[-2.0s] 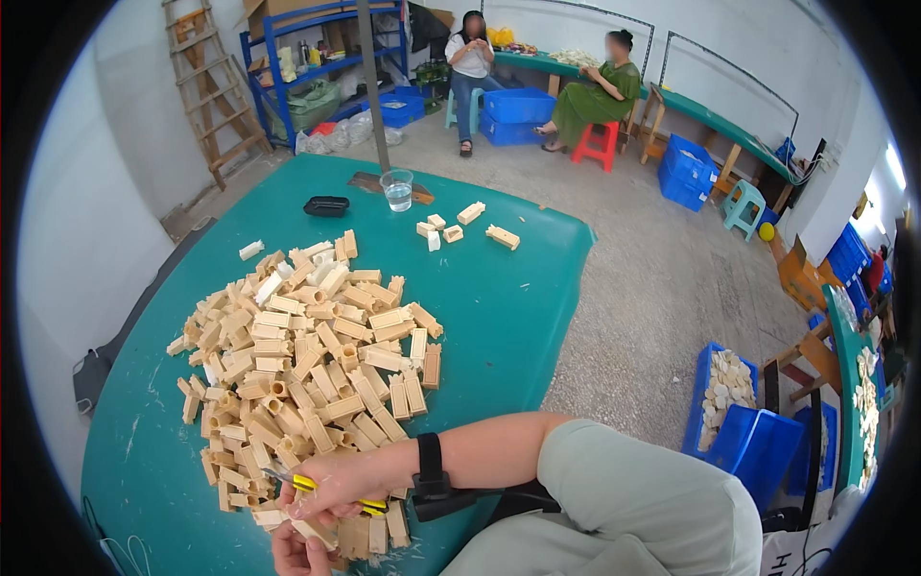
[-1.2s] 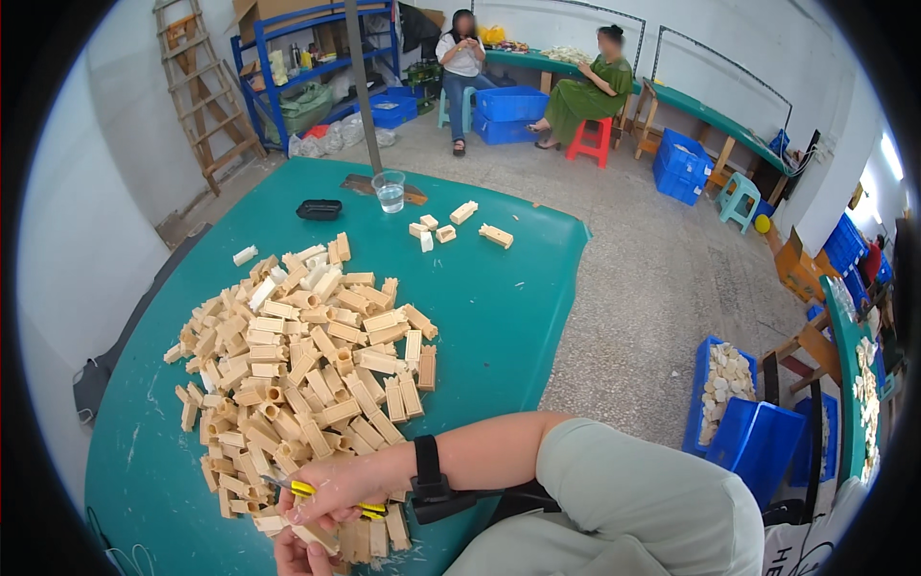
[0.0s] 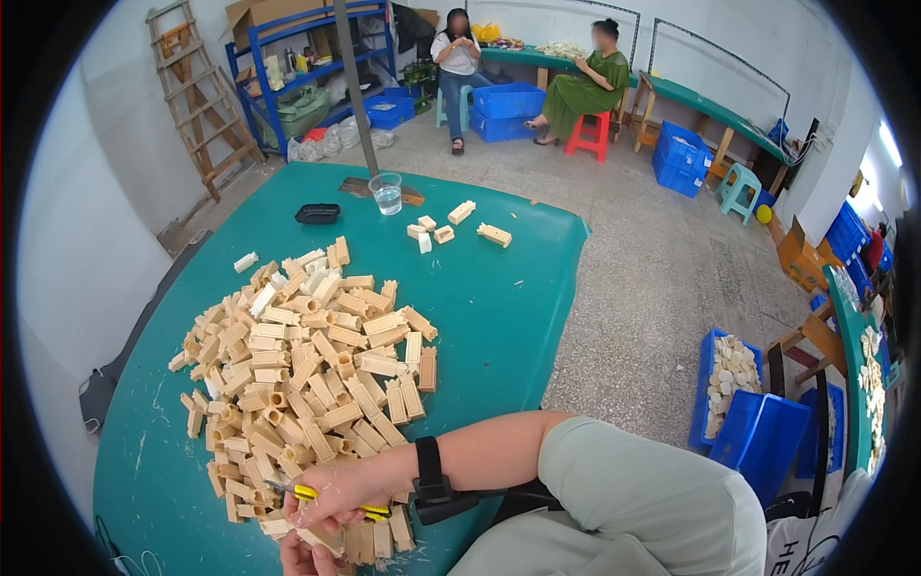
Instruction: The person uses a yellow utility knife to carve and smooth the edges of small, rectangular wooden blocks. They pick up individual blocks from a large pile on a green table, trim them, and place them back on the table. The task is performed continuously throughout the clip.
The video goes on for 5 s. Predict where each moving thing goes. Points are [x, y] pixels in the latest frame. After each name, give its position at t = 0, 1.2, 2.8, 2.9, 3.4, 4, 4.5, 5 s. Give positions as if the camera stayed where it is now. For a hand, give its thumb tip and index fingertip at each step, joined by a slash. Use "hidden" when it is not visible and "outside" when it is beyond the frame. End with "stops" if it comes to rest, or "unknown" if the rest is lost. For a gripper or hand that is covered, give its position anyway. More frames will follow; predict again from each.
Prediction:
yellow utility knife: [325, 498] [325, 501] [328, 482] [322, 481] [515, 432] [626, 421] [634, 424] [581, 447]
beige rectangular block with notched end: [321, 539] [324, 542] [309, 521] [294, 519] [272, 510] [276, 505] [268, 513] [253, 507]
left hand: [321, 548]/[304, 528] [328, 548]/[312, 529] [315, 534]/[306, 516] [302, 532]/[293, 517] [277, 520]/[268, 505] [285, 520]/[266, 501] [282, 526]/[256, 500] [260, 520]/[247, 503]
right hand: [299, 523]/[300, 520] [302, 528]/[301, 523] [296, 505]/[300, 502] [287, 501]/[292, 499] [464, 421]/[470, 432] [611, 391]/[588, 404] [618, 395]/[575, 406] [555, 420]/[524, 436]

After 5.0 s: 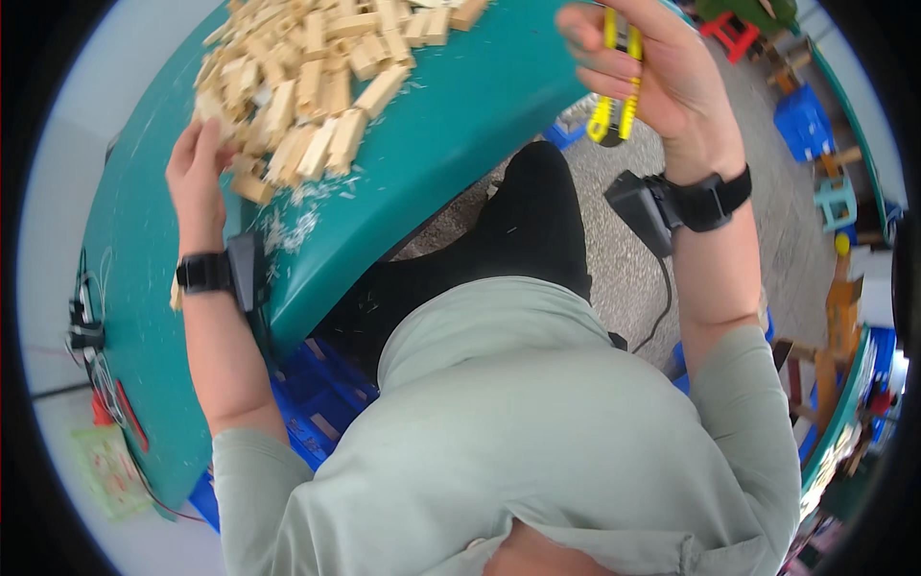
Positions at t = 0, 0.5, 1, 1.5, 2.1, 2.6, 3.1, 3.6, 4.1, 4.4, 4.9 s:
yellow utility knife: [620, 50] [648, 60] [622, 45] [646, 55] [642, 42] [634, 41] [635, 48] [625, 44] [625, 45] [597, 43] [491, 8]
beige rectangular block with notched end: [214, 117] [217, 121] [211, 128] [211, 127] [219, 127] stops
right hand: outside outside/[604, 6] outside outside/[604, 3] [625, 2]/[597, 9] outside/[586, 2] [620, 7]/[599, 18] [612, 4]/[584, 16] [609, 7]/[586, 21] [579, 3]/[554, 20] outside

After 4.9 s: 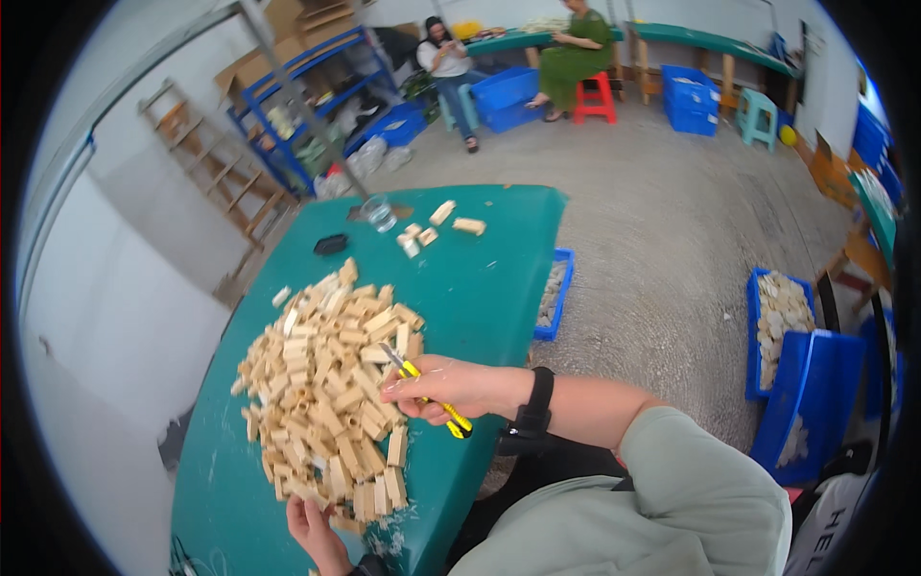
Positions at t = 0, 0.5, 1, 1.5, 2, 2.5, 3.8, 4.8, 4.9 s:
yellow utility knife: [424, 389] [323, 461] [314, 464] [320, 463] [324, 469] [331, 460] [337, 489] stops
left hand: [306, 498]/[301, 487] [334, 502]/[318, 484] [324, 500]/[308, 478] [323, 499]/[304, 477] [313, 505]/[294, 491] [306, 503]/[297, 494] [325, 509]/[305, 505] [328, 509]/[313, 509] [328, 509]/[312, 509]
right hand: [389, 393]/[392, 399] [318, 485]/[316, 471] [316, 492]/[312, 480] [318, 487]/[315, 477] [320, 493]/[319, 481] [333, 492]/[317, 472] [335, 509]/[339, 492] stops

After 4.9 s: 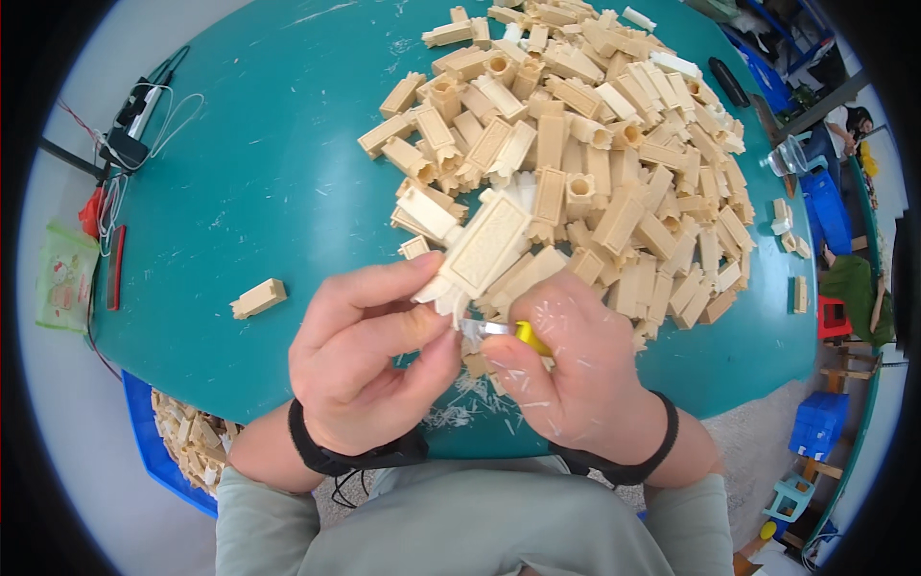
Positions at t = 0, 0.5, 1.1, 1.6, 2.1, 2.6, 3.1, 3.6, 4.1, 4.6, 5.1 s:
yellow utility knife: [530, 336] [553, 319] [528, 295] [560, 276] [544, 279] [539, 293] [550, 284] [525, 292] [568, 328] [541, 333] [535, 342]
beige rectangular block with notched end: [478, 252] [487, 254] [441, 270] [471, 264] [450, 262] [446, 262] [460, 263] [456, 296] [461, 308] [429, 312] [427, 324]
left hand: [449, 328]/[436, 315] [451, 323]/[436, 305] [379, 290]/[399, 279] [416, 285]/[417, 282] [399, 276]/[403, 270] [393, 272]/[394, 254] [407, 276]/[412, 260] [434, 303]/[439, 255] [467, 337]/[470, 280] [458, 338]/[415, 276] [460, 352]/[410, 295]
right hand: [483, 350]/[521, 325] [497, 347]/[528, 323] [475, 310]/[493, 276] [511, 282]/[523, 266] [506, 300]/[526, 265] [490, 316]/[509, 263] [501, 306]/[519, 261] [483, 323]/[500, 279] [494, 354]/[498, 289] [502, 355]/[525, 332] [488, 367]/[521, 339]

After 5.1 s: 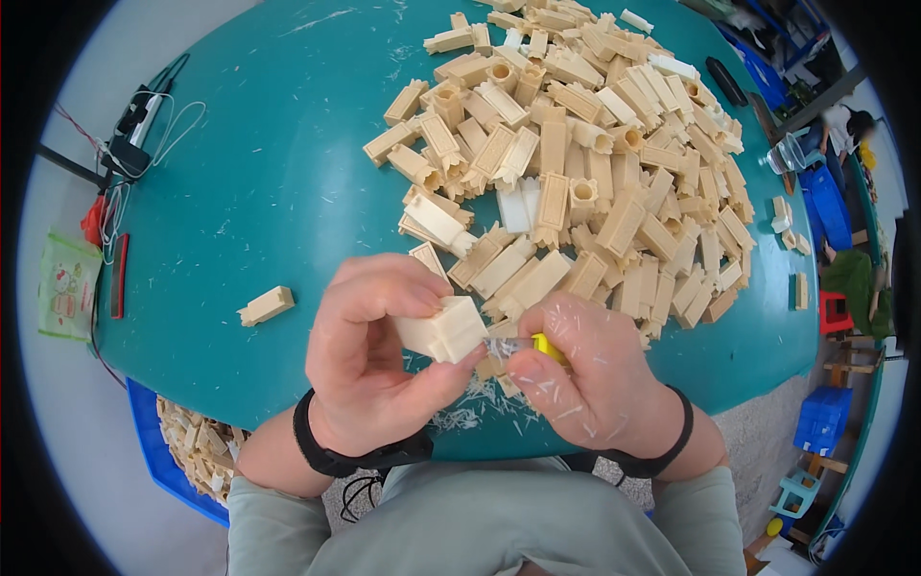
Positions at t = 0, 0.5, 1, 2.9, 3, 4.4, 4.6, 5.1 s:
yellow utility knife: [544, 346] [544, 348] [549, 335] [551, 334] [551, 332] [559, 337] [565, 320] [553, 312]
beige rectangular block with notched end: [440, 330] [442, 337] [458, 350] [454, 330] [454, 331] [468, 340] [469, 344] [462, 320]
left hand: [472, 356]/[425, 302] [475, 366]/[427, 309] [490, 390]/[464, 335] [486, 365]/[455, 303] [486, 367]/[454, 305] [487, 368]/[470, 310] [496, 401]/[477, 334] [477, 350]/[467, 293]
right hand: [499, 371]/[530, 342] [497, 372]/[536, 342] [509, 349]/[542, 323] [506, 354]/[544, 333] [507, 352]/[545, 332] [512, 364]/[549, 331] [524, 333]/[565, 311] [523, 329]/[540, 328]

